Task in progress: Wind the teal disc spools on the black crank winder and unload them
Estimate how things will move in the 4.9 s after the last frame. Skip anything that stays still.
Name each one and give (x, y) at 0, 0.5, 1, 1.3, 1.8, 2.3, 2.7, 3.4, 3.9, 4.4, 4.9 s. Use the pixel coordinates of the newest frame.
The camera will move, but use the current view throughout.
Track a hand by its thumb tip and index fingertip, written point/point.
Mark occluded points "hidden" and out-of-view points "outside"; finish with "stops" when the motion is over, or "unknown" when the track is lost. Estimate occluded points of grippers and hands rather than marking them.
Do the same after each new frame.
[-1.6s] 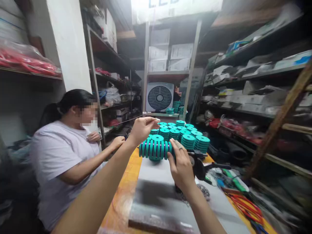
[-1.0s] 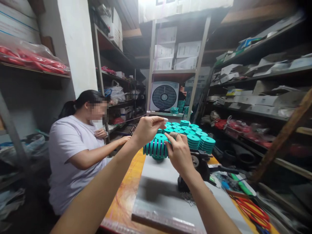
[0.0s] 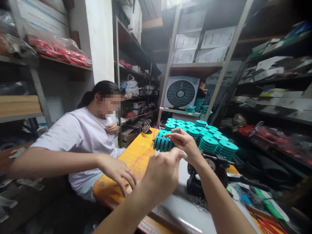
left hand: (181, 155)/(185, 157) (206, 192)/(211, 182) unknown
right hand: (170, 136)/(165, 135) (168, 143)/(165, 145) (169, 141)/(170, 146) (170, 148)/(169, 152) (164, 179)/(156, 179) (163, 182)/(157, 182) (165, 183)/(159, 183) (164, 207)/(159, 203) (159, 219)/(154, 217) (206, 180)/(207, 162) (192, 166)/(188, 146)

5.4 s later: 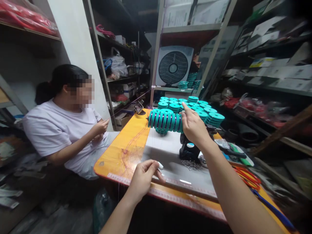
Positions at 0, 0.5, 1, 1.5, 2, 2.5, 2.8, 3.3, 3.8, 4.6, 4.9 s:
left hand: (159, 161)/(161, 170) (162, 133)/(165, 140) (163, 126)/(168, 133) (159, 139)/(164, 147) (162, 122)/(165, 129) (163, 119)/(164, 130) (166, 118)/(164, 132) (165, 107)/(168, 107) (165, 106)/(168, 108) (165, 104)/(166, 107) (165, 104)/(165, 107)
right hand: (182, 115)/(184, 103) (175, 108)/(175, 102) (178, 99)/(174, 96) (174, 105)/(170, 102) (166, 97)/(163, 96) (165, 121)/(155, 117) (164, 118)/(156, 117) (166, 104)/(163, 105) (167, 102)/(167, 99) (165, 120)/(163, 124) (159, 131)/(158, 133)

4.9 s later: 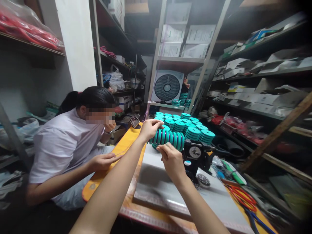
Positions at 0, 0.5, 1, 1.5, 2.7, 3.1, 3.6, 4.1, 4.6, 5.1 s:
left hand: (165, 122)/(164, 124) (164, 120)/(164, 121) (162, 123)/(164, 122) (160, 125)/(162, 123) (162, 119)/(164, 119) (162, 118)/(163, 119) (160, 112)/(160, 114) (161, 116)/(161, 118) (160, 119)/(160, 120) (160, 120)/(160, 122)
right hand: (159, 148)/(157, 150) (173, 140)/(169, 136) (163, 124)/(163, 126) (161, 141)/(160, 145) (161, 133)/(159, 136) (156, 151)/(151, 151) (166, 135)/(164, 126) (170, 111)/(167, 112) (166, 106)/(165, 103) (164, 104)/(164, 101)

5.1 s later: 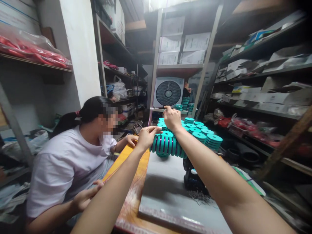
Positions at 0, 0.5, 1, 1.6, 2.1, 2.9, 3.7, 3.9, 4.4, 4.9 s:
left hand: (161, 127)/(162, 129) (161, 126)/(161, 128) (157, 129)/(159, 126) (156, 129)/(158, 127) (156, 130)/(159, 128) (146, 138)/(150, 137) (148, 147)/(150, 149) (147, 148)/(149, 151) (151, 155)/(152, 145) (153, 146)/(156, 144)
right hand: (165, 111)/(165, 107) (162, 111)/(161, 108) (158, 133)/(157, 133) (158, 131)/(159, 133) (152, 158)/(150, 160) (169, 133)/(167, 128) (158, 136)/(153, 134) (158, 136)/(153, 134) (161, 135)/(155, 129) (161, 135)/(155, 130)

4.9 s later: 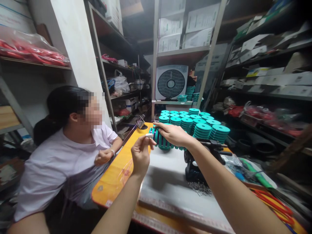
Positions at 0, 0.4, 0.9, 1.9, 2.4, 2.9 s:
left hand: (149, 139)/(152, 137) (131, 143)/(133, 138) (153, 144)/(159, 144) (127, 146)/(131, 145) (149, 130)/(150, 125) (150, 131)/(149, 125)
right hand: (159, 128)/(153, 123) (159, 128)/(153, 123) (159, 128)/(153, 124) (162, 128)/(156, 118) (231, 155)/(224, 148) (230, 150)/(225, 148)

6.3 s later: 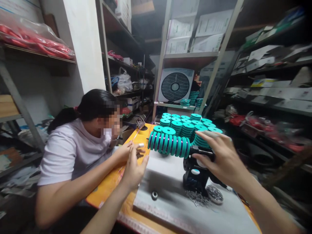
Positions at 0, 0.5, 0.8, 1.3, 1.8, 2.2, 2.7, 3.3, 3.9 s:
stack of teal disc spools: (169, 144) (151, 140) (118, 134) (192, 111) (186, 133) (186, 136) (188, 134) (190, 131) (186, 130)
right hand: (199, 155)/(199, 135) (163, 154)/(160, 132) (135, 147)/(136, 122) (191, 129)/(191, 116) (187, 147)/(186, 136) (185, 149)/(186, 140) (181, 146)/(177, 143) (182, 147)/(177, 146) (168, 156)/(165, 138)

